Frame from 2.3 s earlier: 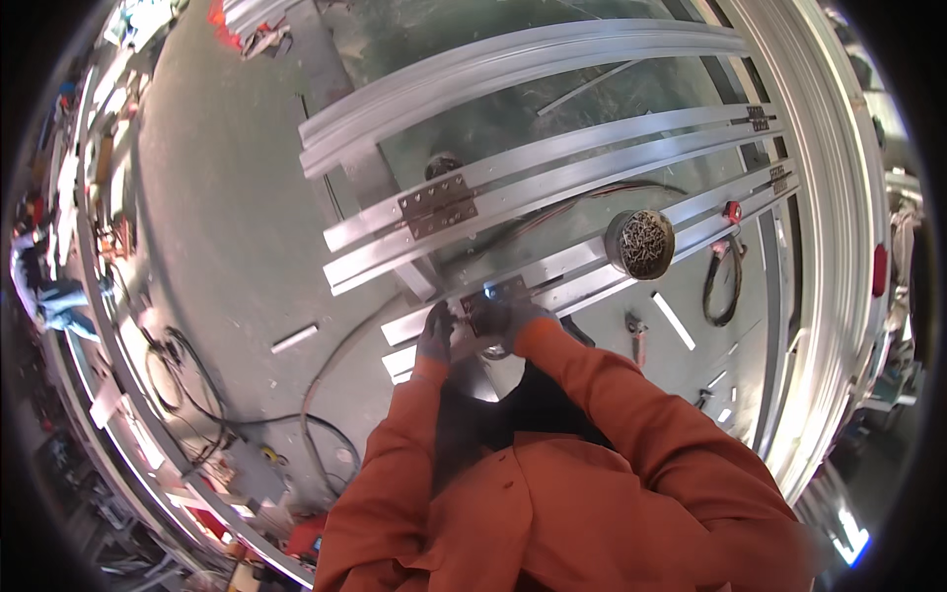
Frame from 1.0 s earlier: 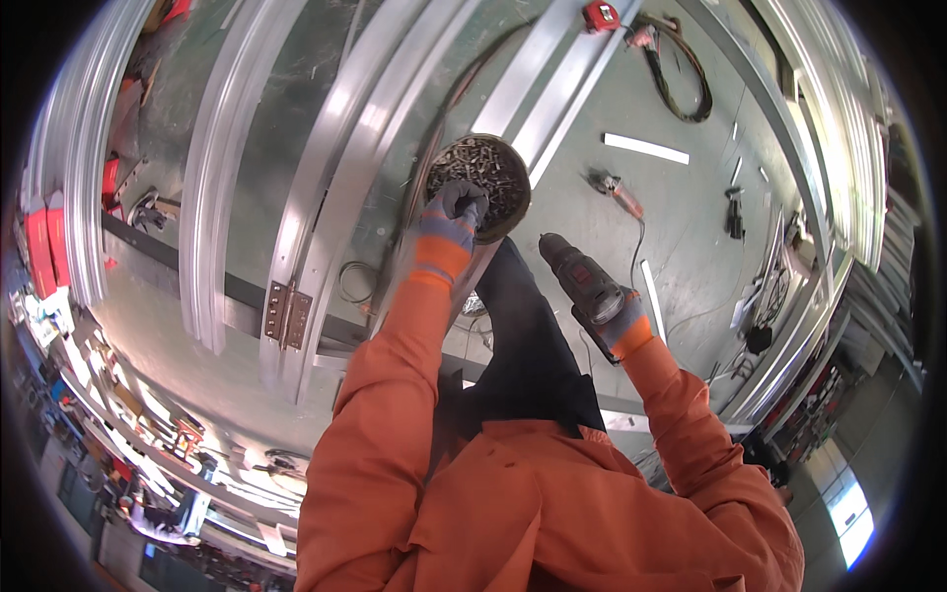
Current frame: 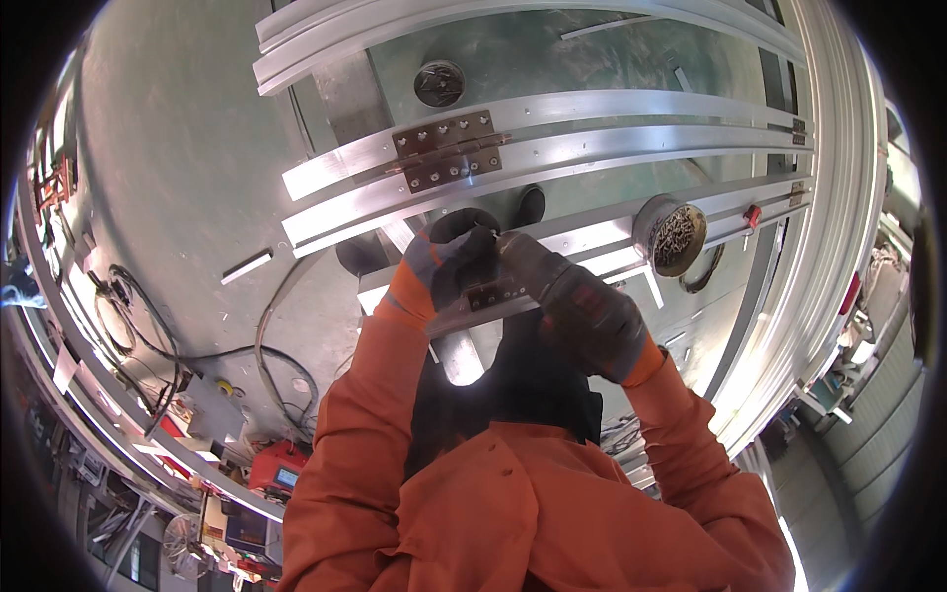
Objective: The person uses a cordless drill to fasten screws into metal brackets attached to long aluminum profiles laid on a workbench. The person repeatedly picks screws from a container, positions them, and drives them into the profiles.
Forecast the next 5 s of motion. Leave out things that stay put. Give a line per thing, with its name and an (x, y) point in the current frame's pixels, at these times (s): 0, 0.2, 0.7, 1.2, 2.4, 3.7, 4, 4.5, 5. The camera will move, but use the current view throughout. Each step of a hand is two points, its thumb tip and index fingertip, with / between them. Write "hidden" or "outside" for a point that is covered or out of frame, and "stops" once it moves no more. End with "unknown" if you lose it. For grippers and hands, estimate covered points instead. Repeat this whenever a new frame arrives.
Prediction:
black cordless drill: (570, 296) (533, 259) (516, 172) (535, 142) (544, 132) (541, 133) (542, 134) (542, 130) (550, 129)
small metal screw: (494, 237) (471, 196) (451, 134) (450, 129) (454, 128) stops
left hand: (484, 237)/(490, 230) (489, 235)/(483, 203) (478, 181)/(474, 143) (362, 168)/(358, 155) (281, 178)/(278, 177) (282, 174)/(278, 176) (281, 175)/(279, 176) (281, 176)/(278, 178) (302, 149)/(285, 135)
right hand: (554, 324)/(548, 285) (526, 280)/(522, 239) (503, 207)/(505, 166) (524, 180)/(514, 161) (555, 158)/(535, 160) (545, 170)/(529, 141) (549, 161)/(535, 157) (541, 164)/(531, 134) (548, 158)/(538, 138)

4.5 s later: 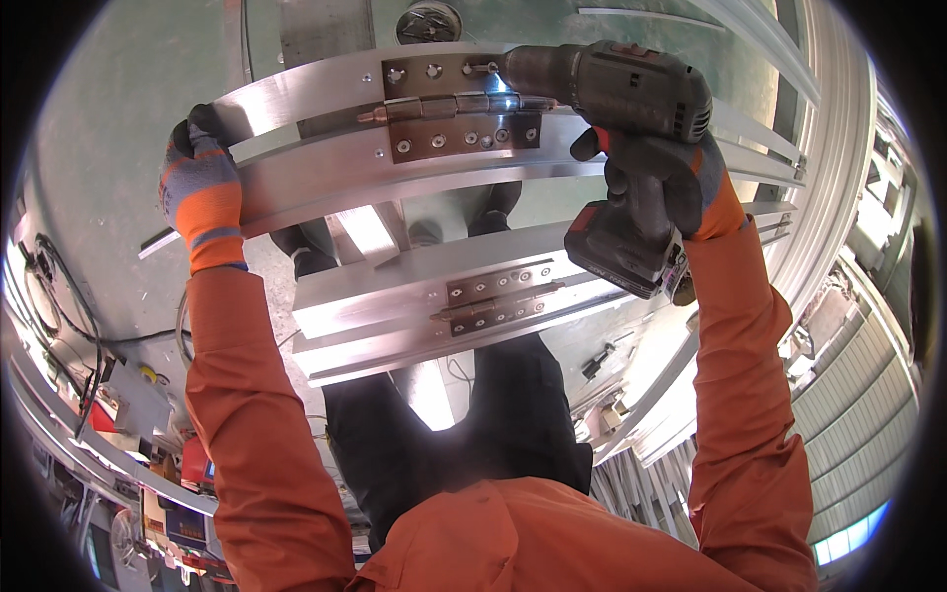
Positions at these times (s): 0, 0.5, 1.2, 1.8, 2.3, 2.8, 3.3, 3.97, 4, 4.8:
black cordless drill: (624, 107) (640, 109) (628, 104) (621, 126) (576, 168) (568, 164) (560, 177) (568, 170) (570, 174) (520, 162)
small metal screw: (481, 68) (492, 68) (488, 70) (482, 65) (484, 78) (482, 83) (483, 96) (487, 90) (489, 92) hidden
left hand: (193, 118)/(193, 122) (223, 69)/(202, 45) (412, 62)/(384, 48) (411, 70)/(381, 50) (423, 88)/(407, 53) (423, 95)/(407, 63) (420, 98)/(407, 62) (424, 93)/(412, 62) (423, 90)/(411, 59) (409, 104)/(401, 63)
right hand: (615, 156)/(598, 106) (633, 150)/(611, 116) (642, 133)/(610, 121) (618, 172)/(597, 116) (569, 213)/(579, 162) (560, 213)/(563, 158) (560, 226)/(571, 177) (596, 202)/(603, 155) (598, 206)/(605, 156) (555, 223)/(560, 149)

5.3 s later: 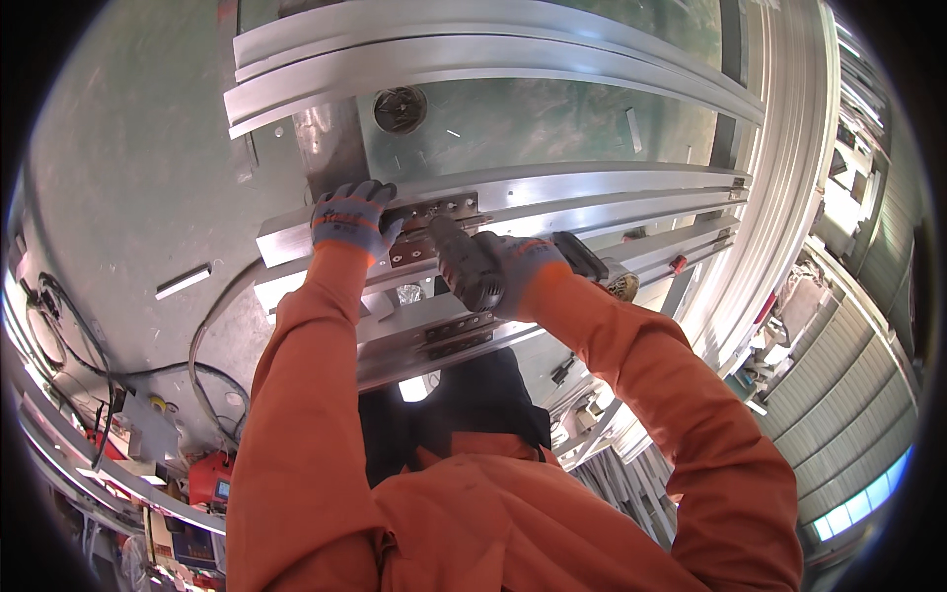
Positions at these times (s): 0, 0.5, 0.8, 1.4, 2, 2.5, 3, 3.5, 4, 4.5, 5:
black cordless drill: (468, 266) (467, 276) (479, 289) (482, 327) (483, 301) (481, 276) (486, 257) (494, 257) (504, 260) (512, 241) (486, 267)
small metal screw: hidden (433, 219) (435, 225) (447, 251) (440, 228) (436, 216) (434, 212) (437, 211) (448, 212) (439, 213) (439, 214)
right hand: (490, 295)/(492, 244) (471, 302)/(475, 259) (464, 307)/(469, 269) (461, 346)/(462, 311) (466, 320)/(464, 292) (475, 302)/(482, 255) (490, 271)/(490, 243) (502, 282)/(500, 239) (503, 255)/(494, 254) (500, 251)/(486, 246) (496, 256)/(481, 257)

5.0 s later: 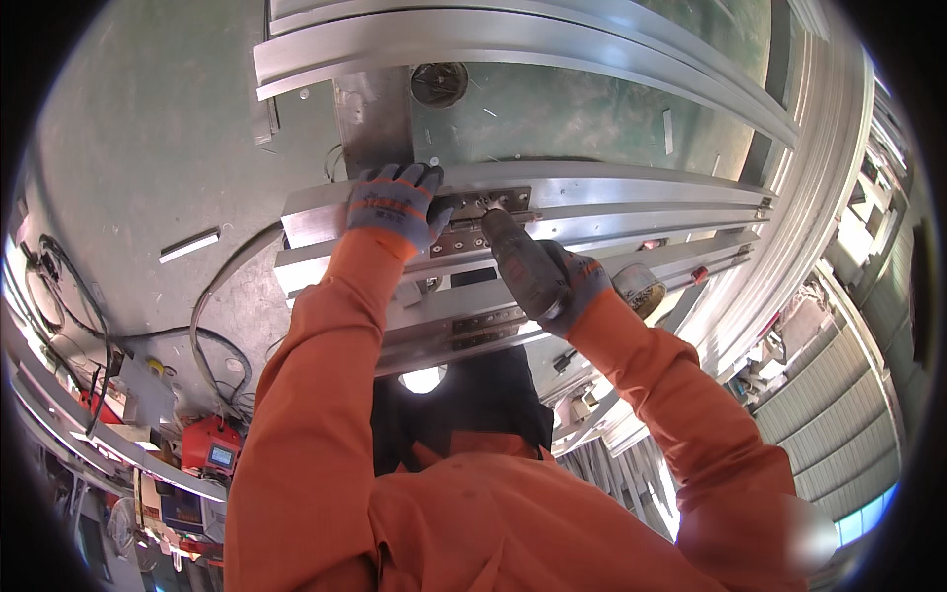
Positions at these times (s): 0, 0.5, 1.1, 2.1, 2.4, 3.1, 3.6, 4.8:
left hand: (442, 207)/(430, 170) (441, 209)/(430, 172) (441, 209)/(430, 173) (439, 209)/(429, 173) (471, 203)/(458, 144) (566, 320)/(573, 298) (561, 323)/(574, 297) (579, 304)/(575, 278)
right hand: (538, 257)/(520, 254) (535, 254)/(521, 248) (538, 258)/(526, 247) (527, 268)/(518, 235) (509, 267)/(504, 215) (508, 294)/(510, 262) (518, 319)/(520, 288) (540, 323)/(543, 295)

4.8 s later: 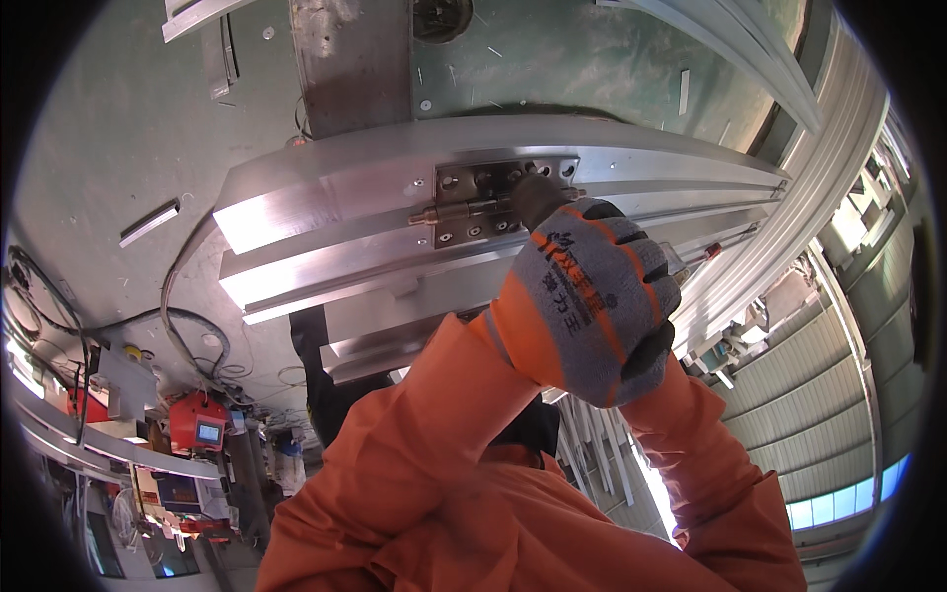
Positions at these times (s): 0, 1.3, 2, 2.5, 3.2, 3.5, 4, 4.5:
black cordless drill: (565, 244) (593, 334) (583, 400) (517, 370) (526, 351) (550, 350) (575, 347) (591, 352)
small metal screw: hidden hidden hidden hidden hidden (631, 281) (578, 277) hidden
left hand: (652, 341)/(652, 307) (317, 407)/(300, 388) (512, 340)/(494, 331) (633, 276)/(655, 249) (636, 269)/(642, 256) (631, 278)/(637, 280) (560, 303)/(566, 295) (411, 285)/(416, 270)
right hand: (570, 326)/(576, 290) (563, 367)/(571, 334) (582, 412)/(584, 384) (510, 383)/(515, 373) (516, 362)/(517, 354) (537, 361)/(539, 350) (557, 363)/(568, 342) (573, 372)/(589, 345)

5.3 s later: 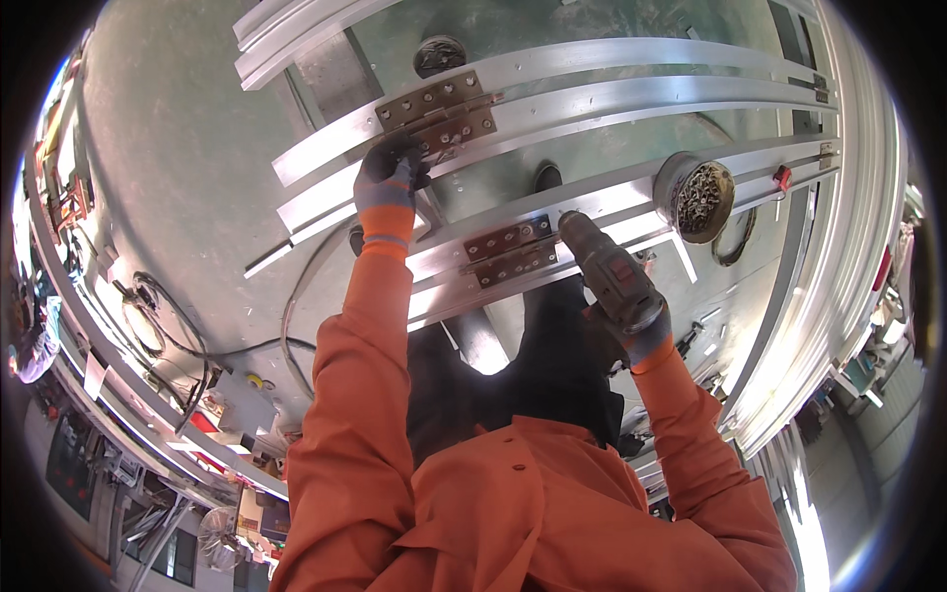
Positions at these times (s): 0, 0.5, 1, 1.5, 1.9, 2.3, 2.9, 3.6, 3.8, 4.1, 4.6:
black cordless drill: (613, 277) (553, 250) (542, 227) (543, 127) (546, 127) (541, 116) (533, 105) (542, 101) (544, 103) (490, 78) (495, 88)
small metal screw: hidden (449, 209) (444, 194) (465, 133) (480, 93) (447, 88) (477, 95) hidden hidden hidden hidden
left hand: (411, 152)/(404, 137) (422, 179)/(435, 185) (442, 166)/(443, 170) (477, 105)/(470, 93) (478, 109)/(477, 99) (543, 72)/(523, 37) (563, 92)/(547, 79) (561, 80)/(547, 68) (556, 91)/(545, 74) (505, 63)/(490, 67) (497, 70)/(493, 75)
right hand: (591, 308)/(599, 268) (539, 303)/(538, 247) (532, 281)/(528, 226) (526, 165)/(537, 151) (529, 167)/(541, 147) (499, 128)/(486, 97) (560, 152)/(546, 122) (555, 143)/(550, 129) (531, 133)/(529, 125) (485, 103)/(493, 84) (501, 124)/(508, 109)

